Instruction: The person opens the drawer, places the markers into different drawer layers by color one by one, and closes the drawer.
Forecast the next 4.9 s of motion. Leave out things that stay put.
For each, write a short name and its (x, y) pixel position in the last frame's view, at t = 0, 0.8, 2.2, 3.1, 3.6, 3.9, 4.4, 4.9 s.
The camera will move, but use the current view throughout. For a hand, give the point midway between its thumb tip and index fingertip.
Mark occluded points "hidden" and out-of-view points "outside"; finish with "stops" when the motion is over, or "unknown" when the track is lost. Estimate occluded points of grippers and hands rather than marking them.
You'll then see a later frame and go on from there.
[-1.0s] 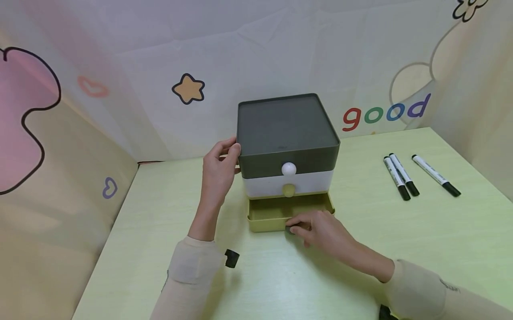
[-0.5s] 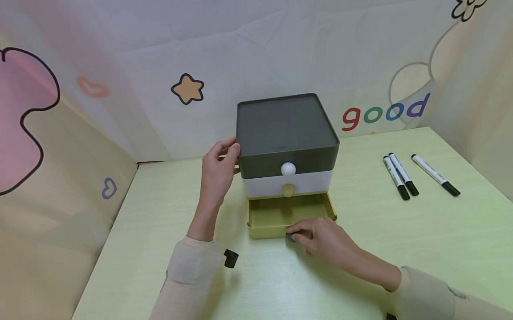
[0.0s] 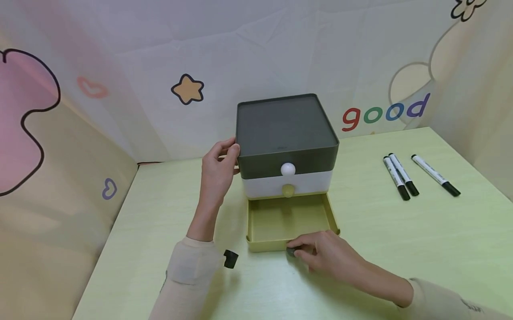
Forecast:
olive green drawer with dark knob: (292, 224) (293, 231) stops
right hand: (292, 244) (291, 261) (294, 279) (326, 231) (354, 204) (371, 192) (389, 178) (413, 167)

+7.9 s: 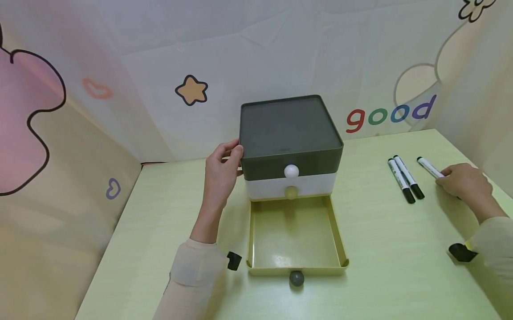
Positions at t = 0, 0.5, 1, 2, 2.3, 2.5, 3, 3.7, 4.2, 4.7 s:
white marker with black cap: hidden hidden (441, 164) (432, 151) (427, 150) (424, 150) (413, 152) (395, 160) (383, 165) (363, 175)

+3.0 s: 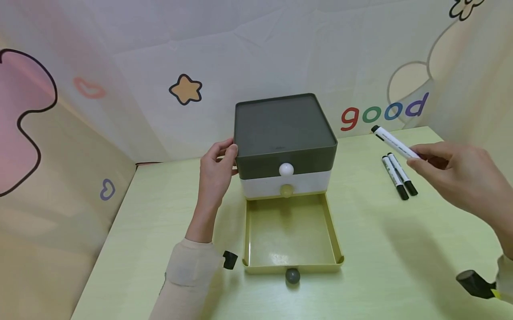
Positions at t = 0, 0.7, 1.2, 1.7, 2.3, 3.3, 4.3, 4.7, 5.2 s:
white marker with black cap: (403, 149) (384, 156) (372, 160) (352, 170) (331, 179) (306, 200) (287, 227) (284, 231) (284, 237)
right hand: (400, 161) (387, 167) (374, 172) (353, 178) (336, 184) (314, 200) (295, 225) (294, 230) (293, 234)

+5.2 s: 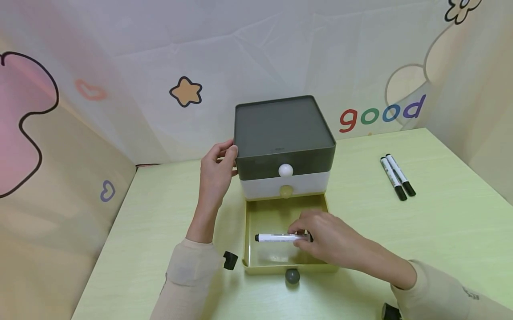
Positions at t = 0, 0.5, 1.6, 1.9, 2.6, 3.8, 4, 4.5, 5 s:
white marker with black cap: (284, 237) (292, 264) stops
right hand: (292, 234) (295, 234) (317, 216) (330, 208) (361, 193) (394, 172) (396, 171) (396, 169) (392, 172)

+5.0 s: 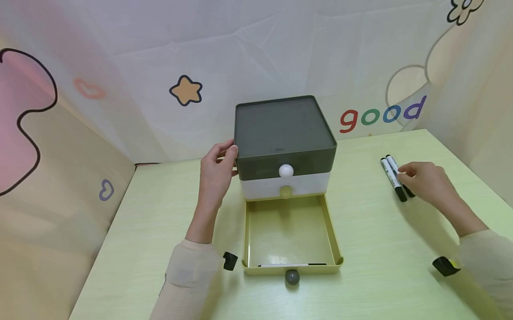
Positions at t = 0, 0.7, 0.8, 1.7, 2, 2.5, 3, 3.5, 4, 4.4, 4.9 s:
white marker with black cap: (394, 180) (394, 180) (394, 180) (394, 180) (389, 177) (388, 178) (388, 178) (392, 175) (399, 170) stops
right hand: (392, 173) (388, 174) (387, 174) (387, 178) (387, 180) (390, 182) (390, 183) (390, 181) (392, 174) stops

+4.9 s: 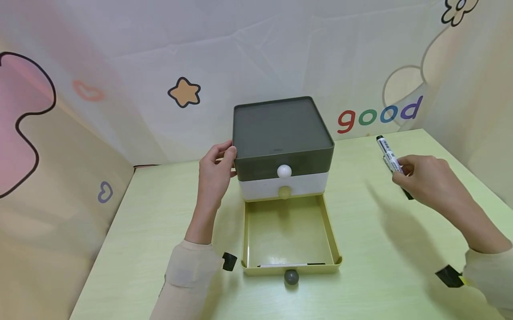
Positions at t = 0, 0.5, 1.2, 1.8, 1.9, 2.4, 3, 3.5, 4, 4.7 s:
white marker with black cap: (394, 165) (392, 166) (377, 174) (354, 180) (349, 181) (319, 190) (295, 212) (287, 223) (285, 232) (287, 261)
right hand: (387, 171) (386, 171) (372, 179) (355, 190) (351, 191) (325, 198) (306, 213) (299, 222) (296, 230) (292, 235)

